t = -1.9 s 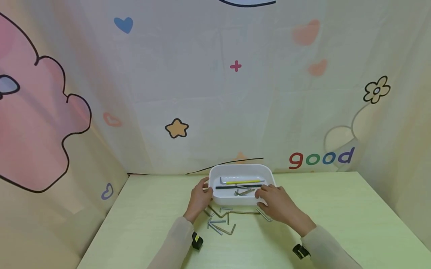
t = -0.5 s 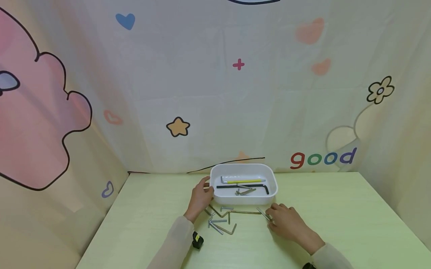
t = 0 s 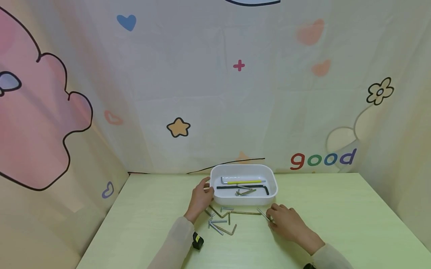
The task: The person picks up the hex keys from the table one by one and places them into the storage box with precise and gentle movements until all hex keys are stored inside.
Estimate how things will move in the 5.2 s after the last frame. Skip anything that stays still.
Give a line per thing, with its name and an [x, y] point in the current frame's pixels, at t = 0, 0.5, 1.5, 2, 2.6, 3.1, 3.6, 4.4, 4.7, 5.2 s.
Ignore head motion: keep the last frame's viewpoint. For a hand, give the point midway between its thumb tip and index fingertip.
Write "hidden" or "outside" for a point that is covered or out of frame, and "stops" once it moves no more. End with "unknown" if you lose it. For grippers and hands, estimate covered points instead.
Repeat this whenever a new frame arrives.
small silver hex key: [265, 215] [264, 215] [263, 218] [263, 216] [261, 211] [258, 203] [256, 196] [247, 177] [246, 173] [244, 172]
right hand: [267, 216] [268, 214] [270, 213] [271, 212] [267, 208] [265, 201] [263, 194] [257, 178] [255, 175] [252, 172]

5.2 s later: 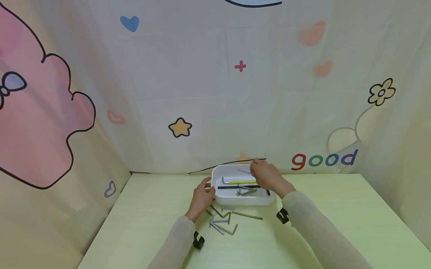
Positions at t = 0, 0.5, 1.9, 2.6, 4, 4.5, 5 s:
small silver hex key: [245, 172] [244, 173] [244, 189] stops
right hand: [253, 172] [252, 172] [257, 176] [271, 178] stops

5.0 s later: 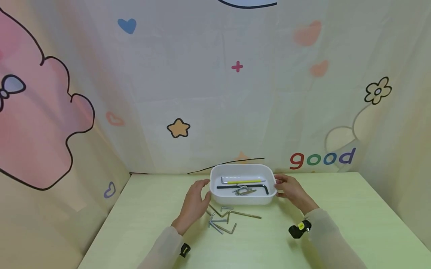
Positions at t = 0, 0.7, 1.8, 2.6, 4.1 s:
left hand: [213, 183] [223, 207] [219, 220] [221, 220] [223, 190]

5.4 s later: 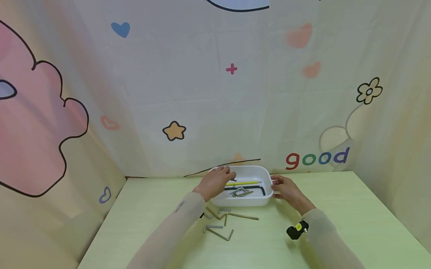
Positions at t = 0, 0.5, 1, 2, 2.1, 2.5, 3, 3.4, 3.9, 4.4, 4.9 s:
left hand: [231, 177] [232, 177] [235, 177] [229, 186] [229, 189] [228, 197] [227, 212] [225, 222] [224, 229] stops

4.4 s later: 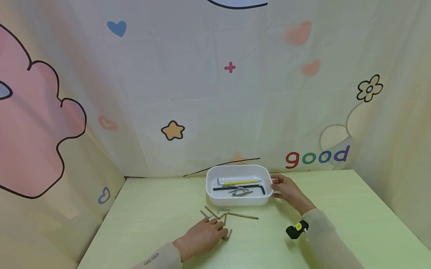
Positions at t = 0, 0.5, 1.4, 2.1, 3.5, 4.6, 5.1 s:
brass-colored hex key: [226, 238] [226, 238] [224, 223] [226, 206] [234, 173] [230, 188] [230, 188]
left hand: [223, 229] [225, 228] [221, 216] [222, 199] [230, 172] [234, 174] [234, 177]

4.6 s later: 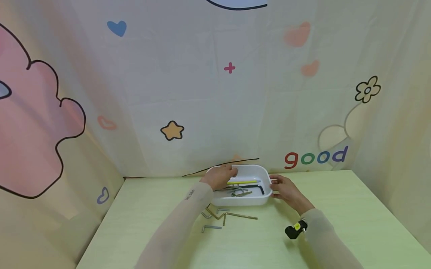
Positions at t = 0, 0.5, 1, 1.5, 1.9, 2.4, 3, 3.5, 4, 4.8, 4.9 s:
left hand: [233, 174] [233, 177] [230, 178] [230, 182] [229, 189] [226, 201] [221, 215] [219, 215] stops

